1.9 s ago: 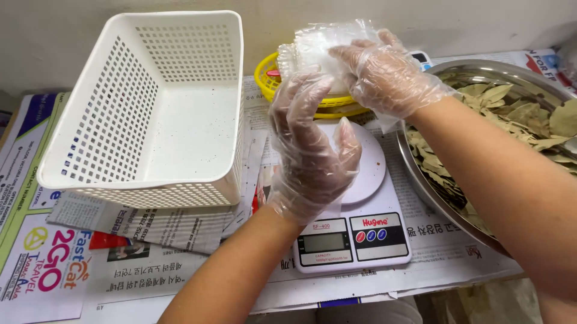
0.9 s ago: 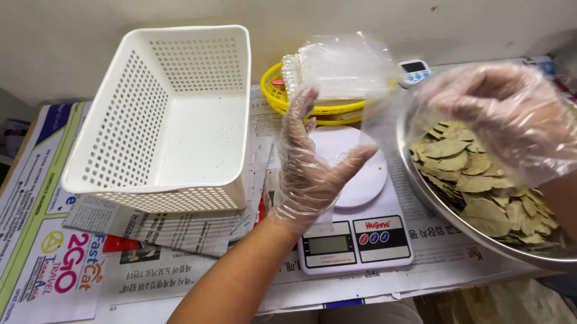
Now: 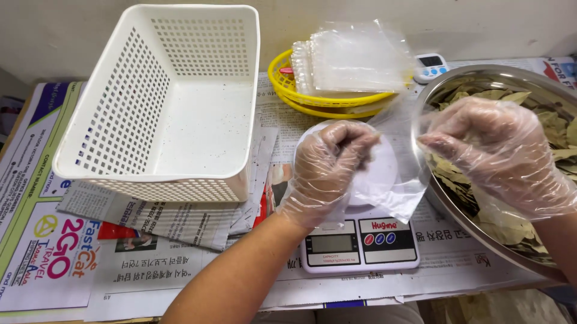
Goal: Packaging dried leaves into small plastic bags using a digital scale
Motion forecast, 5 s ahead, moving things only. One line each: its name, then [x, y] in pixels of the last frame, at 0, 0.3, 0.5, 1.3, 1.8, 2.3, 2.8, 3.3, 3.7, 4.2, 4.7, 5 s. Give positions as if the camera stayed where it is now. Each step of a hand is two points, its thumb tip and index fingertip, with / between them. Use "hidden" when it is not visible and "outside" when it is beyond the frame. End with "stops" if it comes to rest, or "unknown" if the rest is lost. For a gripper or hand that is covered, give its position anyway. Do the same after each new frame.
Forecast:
clear plastic bag: [397, 162] [406, 170] [420, 143] [456, 111] [456, 102] [456, 115] [446, 108] [441, 78] [459, 121] [460, 132] [466, 142] [444, 123]
single dried bay leaf: hidden hidden hidden hidden hidden hidden hidden [510, 93] [553, 68] hidden hidden hidden
left hand: [377, 138]/[377, 144] [385, 150]/[378, 157] [400, 137]/[376, 121] [414, 117]/[393, 101] [394, 107]/[387, 111] [424, 127]/[415, 122] [386, 97]/[396, 124] [371, 78]/[386, 98] [407, 121]/[421, 131] [412, 127]/[425, 137] [417, 139]/[426, 139] [412, 138]/[388, 92]
right hand: [422, 144]/[439, 149] [432, 148]/[431, 143] [456, 126]/[456, 129] [499, 85]/[479, 103] [496, 94]/[485, 110] [491, 102]/[480, 132] [462, 166]/[444, 123] [502, 119]/[503, 94] [530, 114]/[532, 95] [528, 134]/[534, 104] [512, 124]/[518, 101] [490, 110]/[517, 90]

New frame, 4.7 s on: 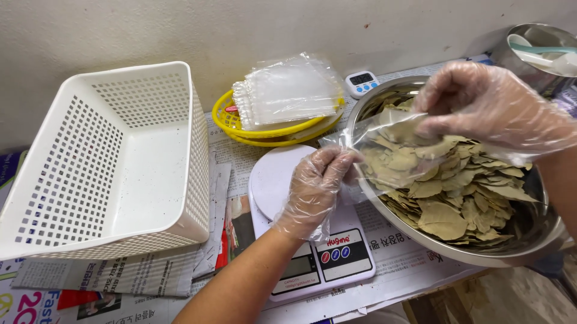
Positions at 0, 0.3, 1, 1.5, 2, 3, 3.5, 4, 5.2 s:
clear plastic bag: [389, 155] [369, 141] [369, 142] [359, 145] [318, 105] [363, 145] [370, 137] [384, 137] [390, 161]
bunch of dried bay leaves: hidden hidden hidden hidden hidden hidden [424, 129] [461, 80] [370, 161]
left hand: [350, 158]/[359, 157] [348, 157]/[322, 118] [338, 148]/[327, 136] [336, 147]/[319, 146] [300, 130]/[281, 123] [314, 138]/[325, 157] [321, 141]/[334, 151] [335, 147]/[346, 154] [373, 173]/[358, 139]
right hand: [427, 132]/[428, 112] [404, 125]/[420, 104] [418, 120]/[429, 99] [419, 162]/[395, 149] [409, 140]/[405, 129] [416, 111]/[416, 134] [424, 143]/[413, 133] [444, 103]/[452, 87] [420, 132]/[383, 137]

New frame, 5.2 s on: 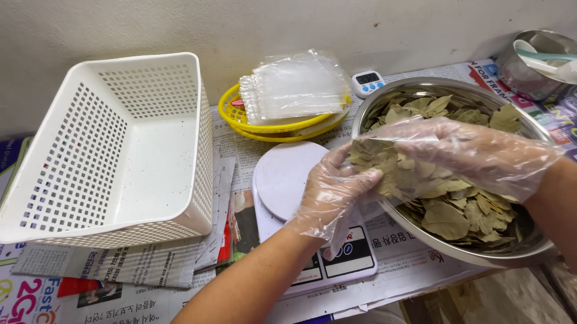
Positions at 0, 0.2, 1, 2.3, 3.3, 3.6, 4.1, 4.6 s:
clear plastic bag: [397, 162] [396, 158] [387, 161] [352, 139] [356, 137] [356, 139] [361, 138] [365, 140]
bunch of dried bay leaves: [377, 162] [376, 163] [369, 164] [337, 147] [338, 146] [338, 148] [344, 151] [348, 153]
few dried bay leaves: hidden hidden hidden hidden [402, 141] [423, 126] [436, 109] [434, 156]
left hand: [379, 174]/[365, 140] [378, 173]/[364, 139] [376, 169]/[376, 150] [328, 134]/[337, 123] [327, 136]/[335, 127] [327, 135]/[333, 128] [331, 137]/[340, 129] [332, 136]/[341, 129]
right hand: [428, 135]/[391, 138] [415, 147]/[404, 140] [403, 156]/[389, 142] [408, 138]/[412, 121] [403, 158]/[393, 144] [422, 123]/[421, 118] [445, 103]/[442, 76] [442, 151]/[431, 142]

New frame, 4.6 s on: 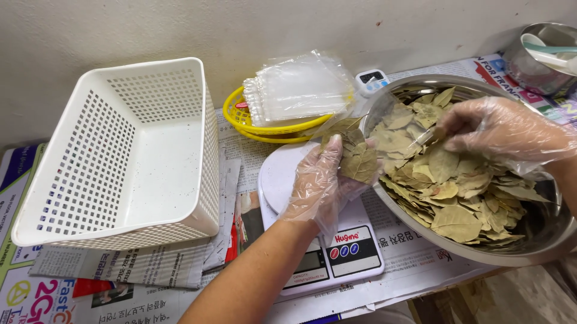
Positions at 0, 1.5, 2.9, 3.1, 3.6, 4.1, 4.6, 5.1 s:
clear plastic bag: [371, 140] [369, 143] [352, 130] [324, 137] [325, 152] [328, 168] [358, 182] [356, 172]
bunch of dried bay leaves: [354, 153] [357, 158] [344, 146] [316, 150] [326, 166] [325, 179] [348, 192] [353, 186]
few dried bay leaves: [442, 153] [372, 128] hidden hidden hidden hidden hidden hidden
left hand: [337, 136]/[347, 128] [347, 138]/[357, 129] [321, 130]/[323, 117] [290, 136]/[294, 130] [294, 155]/[307, 140] [345, 189]/[329, 148] [369, 215]/[352, 168] [351, 190]/[348, 163]
right hand: [449, 148]/[438, 139] [391, 138]/[386, 128] [395, 103]/[396, 106] [371, 110]/[371, 106] [351, 120]/[335, 120] [342, 148]/[327, 150] [371, 179]/[356, 183] [375, 161]/[376, 155]

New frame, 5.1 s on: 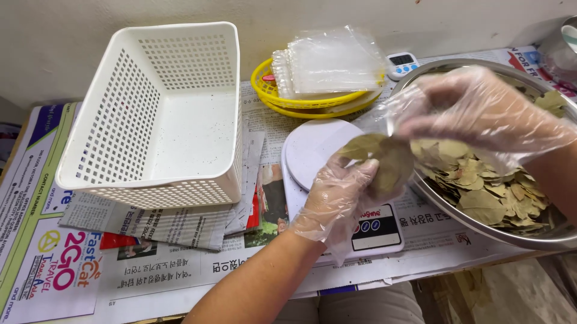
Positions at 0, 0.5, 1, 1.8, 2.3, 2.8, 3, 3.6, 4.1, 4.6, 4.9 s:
clear plastic bag: [383, 148] [373, 151] [378, 154] [379, 148] [383, 157] [383, 153] [383, 157] [379, 155] [335, 125] [347, 126] [349, 130]
bunch of dried bay leaves: [379, 162] [364, 159] [367, 163] [372, 151] [378, 162] [374, 159] [375, 164] [370, 164] [331, 140] [343, 141] [345, 145]
dried bay leaf: hidden hidden hidden hidden hidden hidden hidden hidden hidden [460, 100] [422, 74]
left hand: [377, 165]/[375, 140] [386, 175]/[378, 145] [388, 179]/[392, 153] [349, 150]/[366, 140] [369, 157]/[392, 142] [351, 150]/[381, 136] [356, 151]/[383, 140] [376, 157]/[399, 145] [348, 147]/[344, 123] [357, 156]/[350, 127] [362, 160]/[354, 128]
right hand: [405, 138]/[406, 132] [385, 133]/[393, 129] [387, 143]/[384, 132] [414, 145]/[425, 152] [413, 174]/[424, 182] [406, 148]/[408, 149] [397, 166]/[373, 143] [396, 146]/[388, 150] [447, 124]/[433, 115] [468, 98]/[473, 88] [432, 78]/[441, 45]

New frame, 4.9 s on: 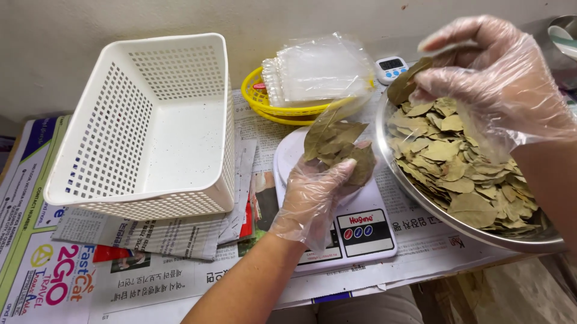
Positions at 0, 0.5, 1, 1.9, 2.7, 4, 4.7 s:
clear plastic bag: [341, 135] [347, 139] [353, 147] [348, 129] [321, 120] [316, 116] [334, 147]
bunch of dried bay leaves: [338, 150] [343, 153] [345, 160] [349, 148] [323, 138] [318, 132] [337, 162]
dried bay leaf: [410, 79] [391, 126] [361, 145] hidden hidden hidden hidden
left hand: [354, 165]/[346, 133] [357, 167]/[352, 135] [359, 164]/[349, 137] [295, 126]/[307, 110] [315, 148]/[313, 122] [310, 143]/[304, 118] [329, 167]/[330, 137]
right hand: [420, 83]/[428, 50] [412, 119]/[422, 109] [391, 134]/[401, 134] [369, 113]/[347, 85] [378, 259]/[355, 236] [335, 294]/[335, 261] [388, 168]/[401, 73]

